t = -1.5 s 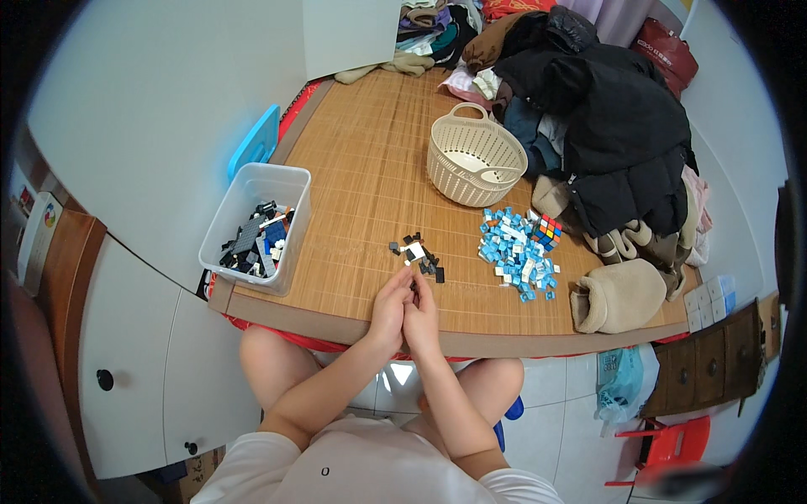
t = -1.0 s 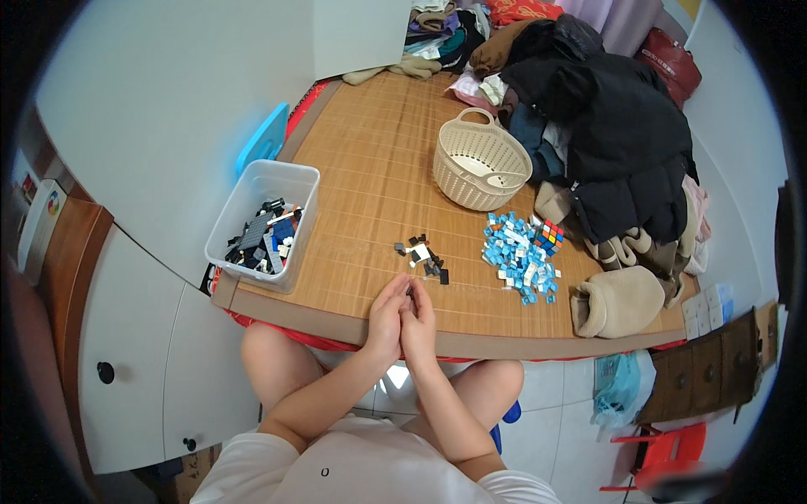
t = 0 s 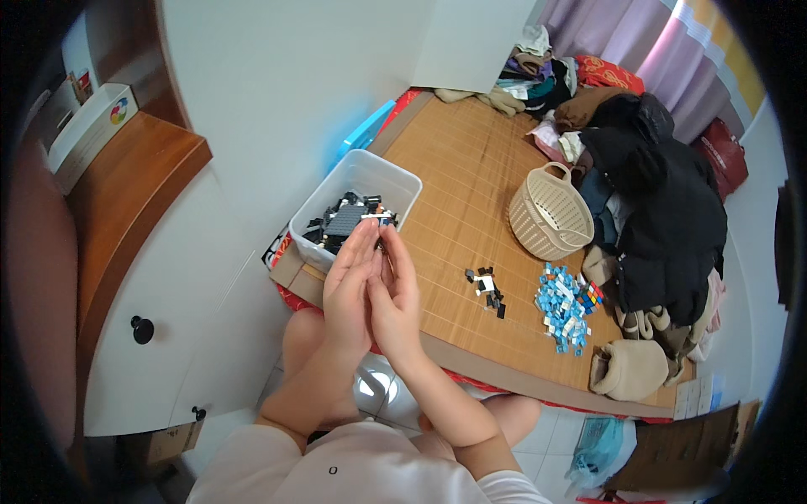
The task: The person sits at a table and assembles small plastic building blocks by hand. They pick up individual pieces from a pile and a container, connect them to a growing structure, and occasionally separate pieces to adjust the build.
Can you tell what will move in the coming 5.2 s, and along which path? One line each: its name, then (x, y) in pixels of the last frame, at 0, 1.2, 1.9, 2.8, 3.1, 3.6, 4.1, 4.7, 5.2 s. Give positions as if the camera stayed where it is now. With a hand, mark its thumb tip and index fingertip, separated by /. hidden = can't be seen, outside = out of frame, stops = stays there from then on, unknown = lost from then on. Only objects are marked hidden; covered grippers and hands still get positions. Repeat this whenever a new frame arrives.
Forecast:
bunch of black and gray building blocks: (496, 304) (496, 304) (496, 304) (486, 313) (486, 313) (483, 316) (480, 315) (479, 311) (427, 262)
left hand: (367, 261)/(369, 222) (409, 275)/(415, 239) (475, 316)/(476, 295) (476, 321)/(478, 304) (477, 325)/(479, 309) (463, 323)/(465, 305) (467, 320)/(474, 304) (462, 319)/(468, 303) (407, 287)/(411, 257)
right hand: (375, 270)/(389, 228) (407, 283)/(426, 241) (493, 328)/(510, 307) (475, 324)/(487, 303) (473, 328)/(486, 305) (473, 331)/(488, 307) (468, 328)/(482, 305) (470, 328)/(485, 304) (423, 290)/(438, 252)

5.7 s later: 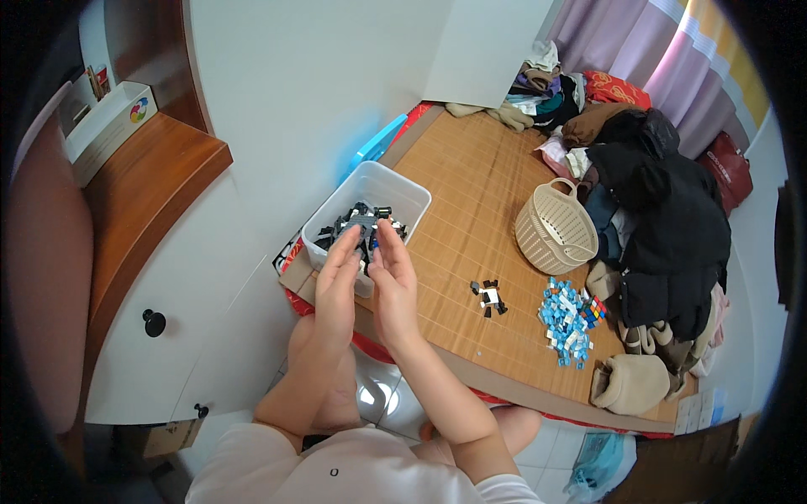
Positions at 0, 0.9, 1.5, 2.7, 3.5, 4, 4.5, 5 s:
pile of dark blocks with a white plate: (489, 296) (489, 296) (489, 297) (476, 332) (482, 325) stops
bunch of gray and white building blocks: (475, 287) (475, 287) hidden (455, 327) (465, 336) (467, 335) (468, 334) (455, 297)
left hand: (352, 258)/(354, 229) (452, 304)/(459, 280) (484, 286)/(493, 274) (447, 328)/(460, 314) (459, 342)/(462, 318) (459, 340)/(463, 322) (459, 339)/(464, 321) (444, 308)/(447, 280)
right hand: (372, 264)/(384, 223) (475, 312)/(488, 289) (491, 325)/(503, 304) (453, 367)/(477, 342) (462, 350)/(482, 329) (465, 350)/(481, 330) (464, 349)/(475, 328) (454, 318)/(469, 289)

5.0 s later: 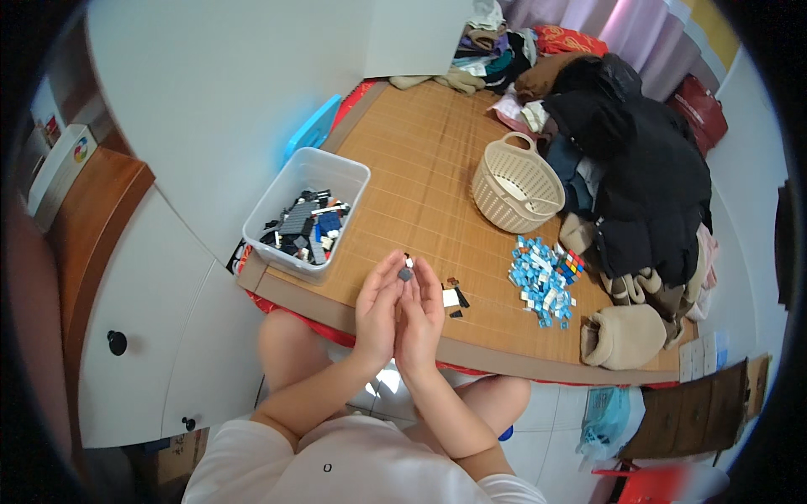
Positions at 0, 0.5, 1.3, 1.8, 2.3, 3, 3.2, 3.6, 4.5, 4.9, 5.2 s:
bunch of gray and white building blocks: (406, 271) (319, 222) hidden hidden hidden hidden hidden hidden hidden hidden hidden
bunch of small black building blocks: hidden (431, 294) (431, 294) (431, 294) (431, 293) (427, 297) (425, 298) (428, 293) (308, 219) hidden hidden
left hand: (395, 284)/(396, 255) (302, 235)/(303, 203) (348, 258)/(354, 228) (415, 293)/(424, 269) (421, 292)/(433, 281) (421, 305)/(425, 282) (418, 311)/(424, 286) (418, 310)/(423, 284) (306, 243)/(303, 205) (280, 243)/(271, 205) (315, 255)/(310, 214)
right hand: (408, 293)/(420, 260) (323, 248)/(330, 207) (377, 273)/(388, 236) (434, 330)/(447, 307) (419, 322)/(436, 297) (420, 316)/(433, 292) (419, 318)/(432, 293) (421, 320)/(434, 291) (315, 252)/(324, 212) (316, 256)/(325, 213) (348, 268)/(357, 228)

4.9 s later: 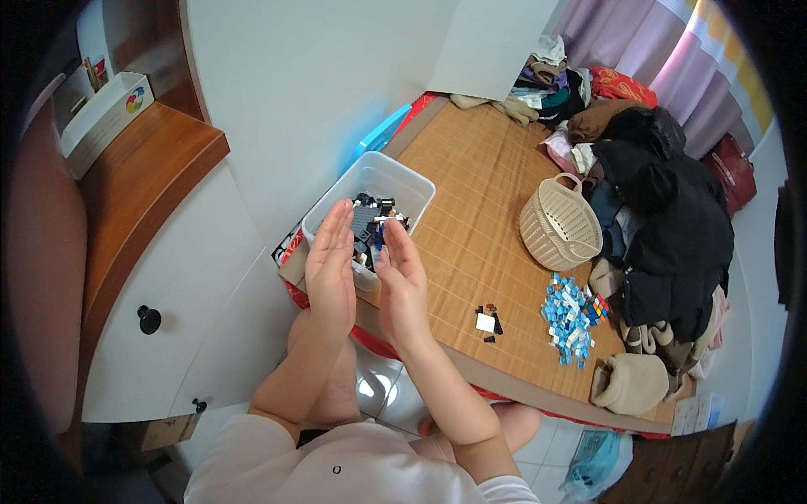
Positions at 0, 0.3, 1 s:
left hand: (346, 245)/(340, 204) (381, 263)/(380, 221) (474, 355)/(480, 333)
right hand: (379, 264)/(392, 222) (409, 281)/(420, 243) (500, 346)/(512, 326)

